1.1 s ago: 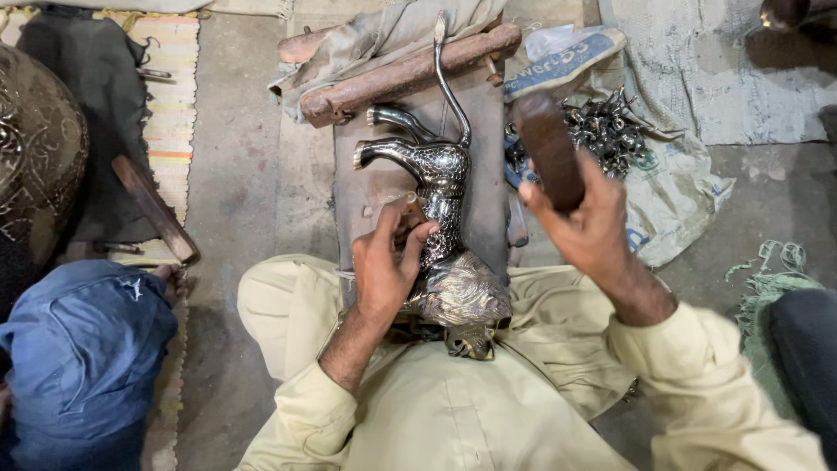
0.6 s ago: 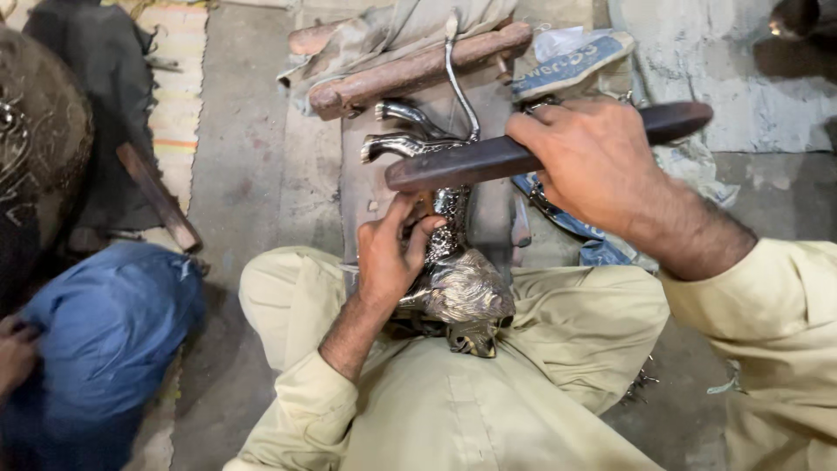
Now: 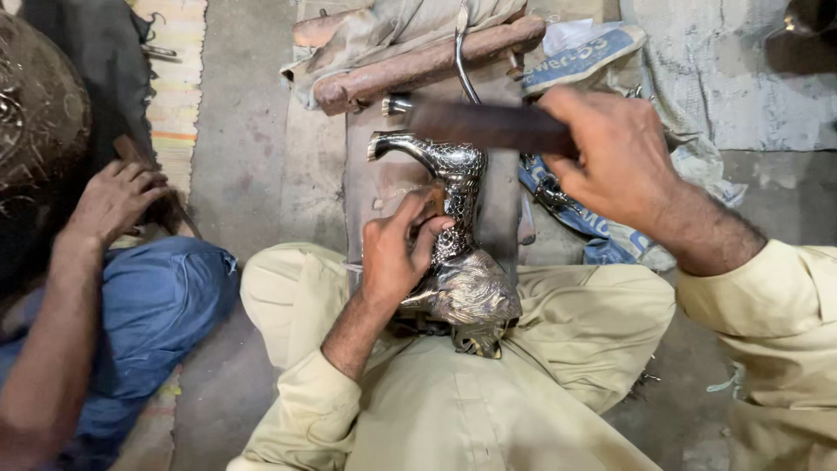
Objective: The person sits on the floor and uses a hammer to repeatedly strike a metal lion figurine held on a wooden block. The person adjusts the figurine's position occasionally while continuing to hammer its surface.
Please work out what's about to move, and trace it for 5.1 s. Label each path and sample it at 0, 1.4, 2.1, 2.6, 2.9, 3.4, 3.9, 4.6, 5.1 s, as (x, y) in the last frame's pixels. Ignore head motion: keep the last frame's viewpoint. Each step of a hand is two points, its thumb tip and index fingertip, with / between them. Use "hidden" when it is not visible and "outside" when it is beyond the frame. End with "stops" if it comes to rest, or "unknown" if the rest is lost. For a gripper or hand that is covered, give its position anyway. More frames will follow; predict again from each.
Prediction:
metal lion figurine: (456, 224) (456, 224) (456, 224) (463, 199) (462, 201) (452, 205) (443, 189) (462, 199) (447, 203)
dark wooden hammer stick: (536, 131) (578, 134) (600, 170) (545, 277) (534, 274) (527, 285) (540, 264) (543, 239) (563, 191)
small chisel: (434, 205) (441, 206) (402, 216) (362, 247) (341, 238) (319, 188) (394, 176) (468, 204) (451, 205)
left hand: (445, 212)/(435, 179) (445, 219)/(443, 188) (427, 218)/(423, 195) (371, 249)/(359, 231) (350, 237)/(333, 222) (334, 194)/(321, 176) (409, 195)/(401, 163) (469, 218)/(469, 188) (449, 217)/(448, 191)
right hand: (551, 153)/(548, 118) (586, 149)/(595, 125) (597, 188)/(588, 160) (513, 313)/(520, 275) (502, 315)/(510, 298) (501, 298)/(497, 284) (523, 269)/(513, 253) (528, 250)/(541, 229) (560, 205)/(569, 180)

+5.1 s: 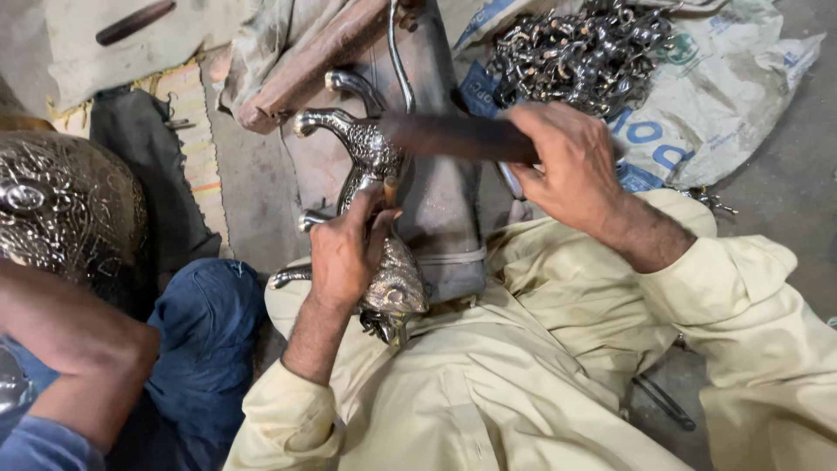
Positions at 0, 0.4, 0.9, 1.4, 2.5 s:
dark wooden hammer stick: (504, 141) (525, 150) (510, 136) (512, 128) (502, 140)
right hand: (510, 157)/(503, 127) (526, 161)/(516, 131) (516, 155)/(518, 123) (517, 160)/(514, 125) (507, 154)/(482, 121)

